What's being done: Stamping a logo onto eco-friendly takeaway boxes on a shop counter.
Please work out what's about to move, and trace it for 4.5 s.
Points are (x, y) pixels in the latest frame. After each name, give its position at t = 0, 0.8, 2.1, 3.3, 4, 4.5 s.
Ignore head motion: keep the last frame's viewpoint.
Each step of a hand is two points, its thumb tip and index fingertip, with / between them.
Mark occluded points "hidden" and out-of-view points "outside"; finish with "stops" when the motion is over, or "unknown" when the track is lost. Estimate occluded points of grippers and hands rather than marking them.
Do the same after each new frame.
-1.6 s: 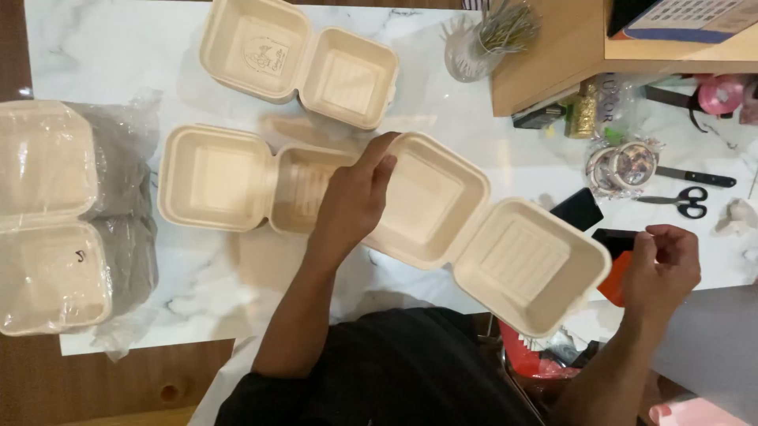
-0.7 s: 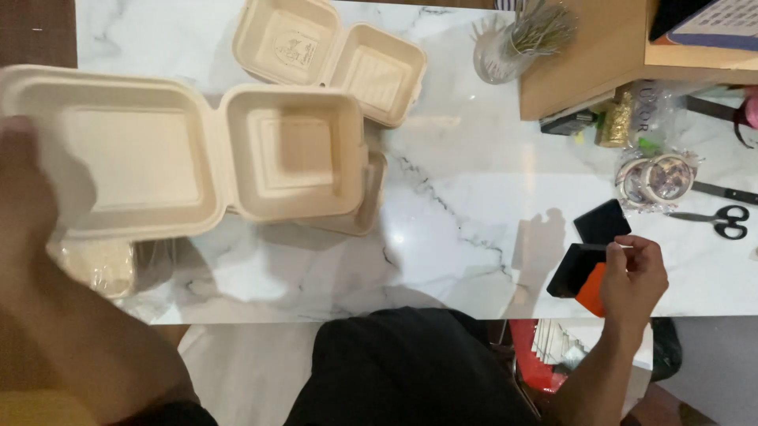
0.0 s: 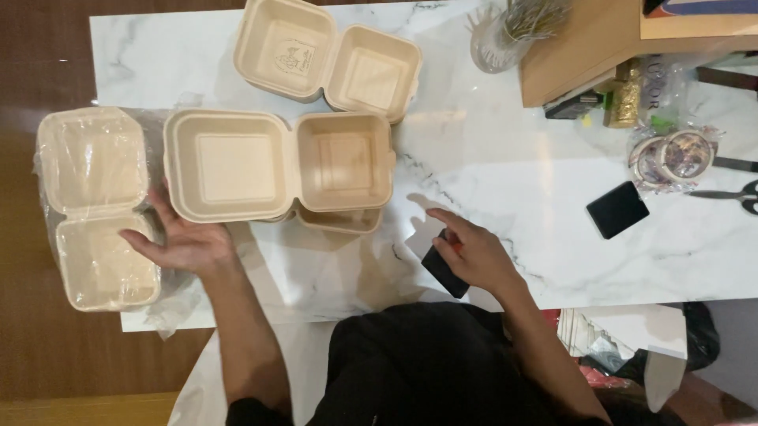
orange and black stamp: (448, 263) (417, 264) (526, 233) (439, 228) (435, 213) (432, 202)
beige clamshell takeaway box: (290, 163) (297, 170) (482, 251) (480, 256) stops
left hand: (127, 237)/(150, 195) (238, 185)/(244, 183) (413, 228)/(403, 229) (419, 219)/(420, 211) stops
right hand: (440, 245)/(433, 212) (399, 234)/(398, 184) (538, 202)/(538, 184) (434, 203)/(440, 195) (425, 185)/(430, 153) (424, 194)/(436, 190)

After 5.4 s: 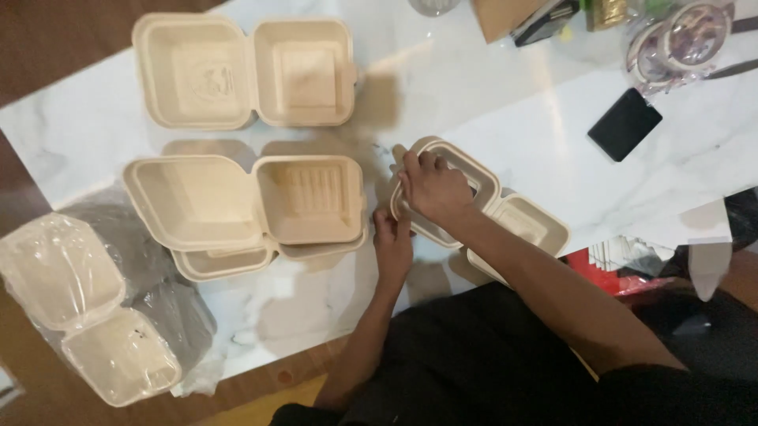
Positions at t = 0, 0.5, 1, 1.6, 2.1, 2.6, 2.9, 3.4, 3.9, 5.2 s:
orange and black stamp: (459, 189) (555, 160) (592, 178) (633, 197) (617, 181) (634, 172) (661, 166) (706, 184) (548, 164) (438, 193)
beige clamshell takeaway box: (483, 218) (482, 224) (275, 26) (233, 61) stops
beige clamshell takeaway box: (256, 201) (256, 201) (256, 201) (256, 201) (243, 216) (182, 266) (439, 231) (496, 215) (488, 216) (482, 213)
left hand: (401, 212)/(397, 214) (399, 218)/(411, 233) (142, 110)/(185, 126) (96, 121)/(87, 111) (122, 234)/(73, 224) outside (304, 177)/(292, 145) (422, 208)/(408, 176) (400, 212)/(398, 179) (407, 201)/(401, 181)
right hand: (399, 175)/(414, 167) (602, 104)/(597, 115) unknown

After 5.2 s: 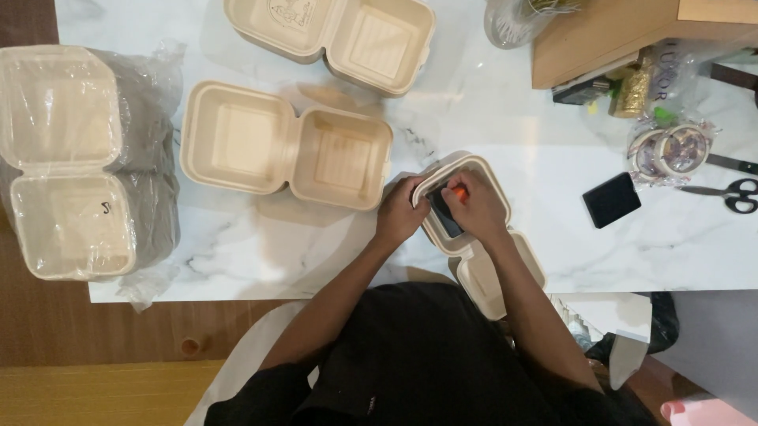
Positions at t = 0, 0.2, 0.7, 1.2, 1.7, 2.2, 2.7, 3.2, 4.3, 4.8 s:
orange and black stamp: (451, 205) (457, 208) (457, 208) (446, 202) (439, 203) (432, 205) (425, 206) hidden (562, 228) (540, 222)
beige clamshell takeaway box: (478, 240) (477, 242) (477, 239) (482, 249) (479, 254) (473, 242) (476, 243) (485, 234) (333, 8) (340, 14)
left hand: (425, 199)/(425, 181) (426, 205)/(425, 181) (429, 207)/(425, 176) (431, 195)/(431, 190) (431, 191)/(432, 186) (428, 180)/(436, 168) (430, 183)/(432, 180) (429, 177)/(437, 176) outside (205, 65)/(191, 53)
right hand: (446, 191)/(452, 187) (500, 163)/(470, 169) (488, 159)/(482, 151) (433, 196)/(440, 161) (417, 213)/(416, 165) (411, 216)/(414, 160) (414, 196)/(427, 152) (437, 167)/(454, 146) (588, 232)/(579, 224) (567, 225)/(556, 218)

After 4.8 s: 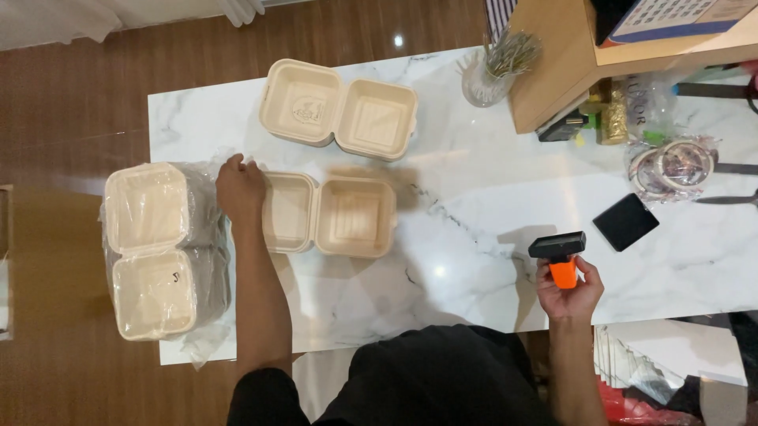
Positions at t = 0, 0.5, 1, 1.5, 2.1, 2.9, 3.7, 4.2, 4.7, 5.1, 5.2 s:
orange and black stamp: (560, 258) (532, 254) (535, 263) (522, 256) (536, 260) (519, 257) (498, 260) (511, 251) (610, 229) (457, 224) (453, 224)
beige clamshell takeaway box: (316, 214) (316, 214) (316, 222) (320, 224) (305, 235) (297, 248) (306, 249) (310, 250) (482, 258) stops
left hand: (252, 164)/(242, 158) (241, 181)/(241, 181) (239, 188)/(237, 192) (257, 214)/(234, 187) (259, 240)/(251, 204) (225, 253)/(192, 220) (269, 263)/(271, 261) (274, 262)/(274, 263) (448, 257)/(418, 242) (431, 236)/(417, 213) (431, 235)/(417, 213)
right hand: (580, 256)/(568, 251) (554, 250)/(543, 246) (555, 259)/(544, 257) (541, 251)/(531, 250) (555, 259)/(540, 256) (539, 253)/(523, 248) (518, 250)/(506, 248) (531, 246)/(521, 246) (613, 240)/(628, 222) (458, 241)/(462, 203) (454, 239)/(456, 203)

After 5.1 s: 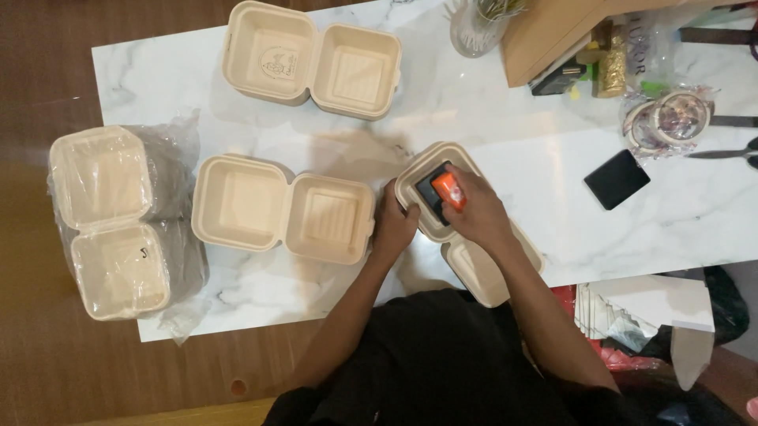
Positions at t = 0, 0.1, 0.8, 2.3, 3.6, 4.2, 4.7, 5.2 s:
orange and black stamp: (443, 191) (439, 191) (434, 191) hidden (625, 221) (553, 217) (512, 218) (521, 234)
beige clamshell takeaway box: (469, 227) (469, 228) (466, 225) (462, 224) (399, 126) (314, 72) stops
left hand: (416, 204)/(401, 180) (416, 203)/(401, 179) (417, 194)/(405, 183) (410, 190)/(406, 192) (300, 128)/(302, 116) (250, 113)/(219, 80) (292, 132)/(276, 102) (200, 178)/(192, 171)
right hand: (444, 209)/(449, 168) (440, 207)/(442, 168) (427, 191)/(433, 158) (382, 183)/(393, 132) (653, 193)/(633, 193) (583, 220)/(575, 214) (540, 218)/(530, 212) (543, 231)/(535, 230)

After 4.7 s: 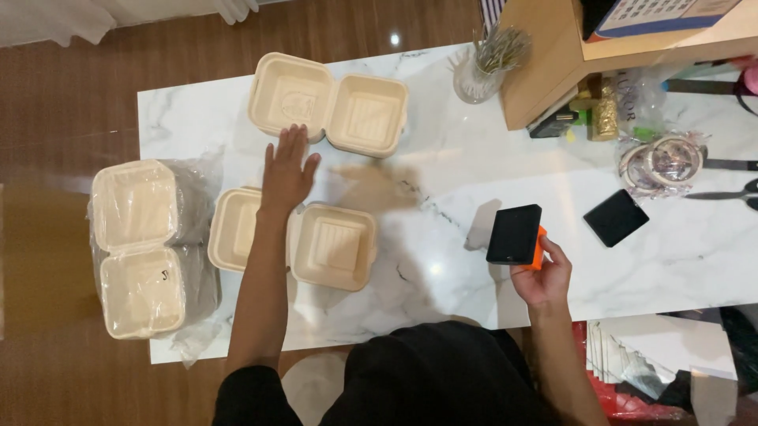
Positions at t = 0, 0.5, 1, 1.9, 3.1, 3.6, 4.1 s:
orange and black stamp: (519, 238) (528, 255) (524, 254) (523, 254) (614, 205) (474, 228) (467, 231)
beige clamshell takeaway box: (291, 239) (291, 239) (292, 241) (305, 246) (458, 237) (508, 267) (499, 268)
left hand: (314, 157)/(301, 131) (230, 197)/(223, 191) (223, 197)/(222, 199) (230, 270)/(208, 226) (434, 251)/(435, 256) (440, 243)/(428, 223) (437, 227)/(435, 213)
right hand: (545, 238)/(536, 232) (550, 253)/(543, 251) (545, 248)/(537, 247) (546, 250)/(531, 244) (639, 209)/(619, 198) (475, 241)/(474, 207) (468, 244)/(472, 213)

